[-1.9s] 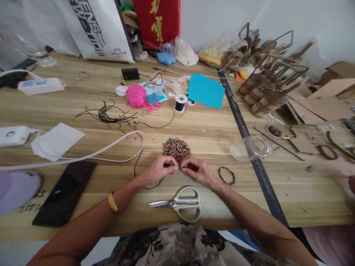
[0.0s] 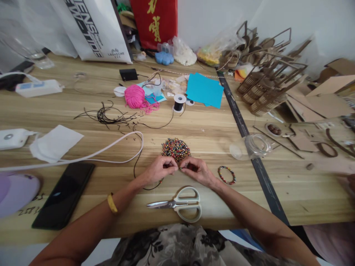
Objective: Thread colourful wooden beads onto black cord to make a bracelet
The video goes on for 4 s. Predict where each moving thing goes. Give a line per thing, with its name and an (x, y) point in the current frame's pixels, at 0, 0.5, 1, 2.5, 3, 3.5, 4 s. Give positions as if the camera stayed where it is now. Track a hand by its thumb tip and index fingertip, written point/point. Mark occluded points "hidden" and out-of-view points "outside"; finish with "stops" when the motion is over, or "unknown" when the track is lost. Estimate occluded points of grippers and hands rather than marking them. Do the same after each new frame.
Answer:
left hand: (177, 169)/(176, 171) (177, 169)/(176, 172) (177, 169)/(177, 172) (178, 172)/(177, 172) (179, 172)/(178, 169) (176, 179)/(176, 173) (173, 179)/(173, 175)
right hand: (181, 170)/(181, 170) (181, 171)/(181, 170) (181, 171)/(181, 170) (180, 172)/(181, 171) (181, 174)/(180, 175) (180, 179)/(177, 178) (179, 179)/(178, 179)

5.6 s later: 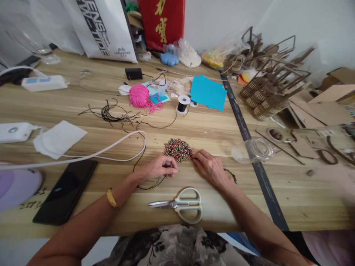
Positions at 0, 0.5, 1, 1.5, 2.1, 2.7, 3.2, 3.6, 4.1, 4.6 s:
small wooden bead: (191, 156) (187, 162) (182, 170) (181, 171) stops
right hand: (194, 159)/(192, 160) (191, 165)/(187, 164) (183, 172)/(181, 170) (183, 173)/(182, 171) stops

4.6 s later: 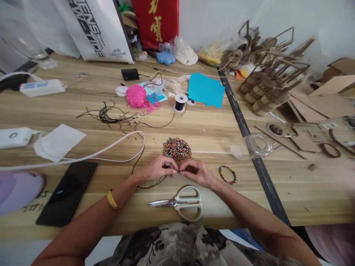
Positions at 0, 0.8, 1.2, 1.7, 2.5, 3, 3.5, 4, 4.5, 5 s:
right hand: (181, 174)/(181, 172) (181, 173)/(180, 172) (182, 173)/(180, 171) (182, 171)/(182, 170) (182, 171)/(182, 169) (182, 171)/(181, 170) (181, 172)/(181, 171) (180, 174)/(181, 172) (179, 179)/(177, 179) (178, 179)/(176, 179)

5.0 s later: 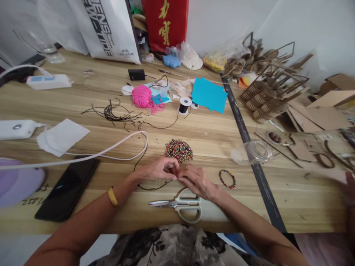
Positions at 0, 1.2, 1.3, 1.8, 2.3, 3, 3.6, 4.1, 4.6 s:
black beading cord: (153, 190) (151, 184) (151, 184) (150, 182) (149, 182) (150, 190) stops
small wooden bead: hidden hidden hidden (191, 157) (190, 160) (181, 171) stops
left hand: (179, 181)/(176, 174) (179, 174)/(176, 174) (179, 172)/(176, 173) (175, 175)/(173, 175) (174, 179)/(174, 178) (178, 173)/(177, 174) stops
right hand: (180, 180)/(178, 179) (194, 161)/(193, 161) (195, 160)/(193, 161) (193, 160)/(192, 161) (193, 164)/(191, 164) (183, 173)/(183, 172) stops

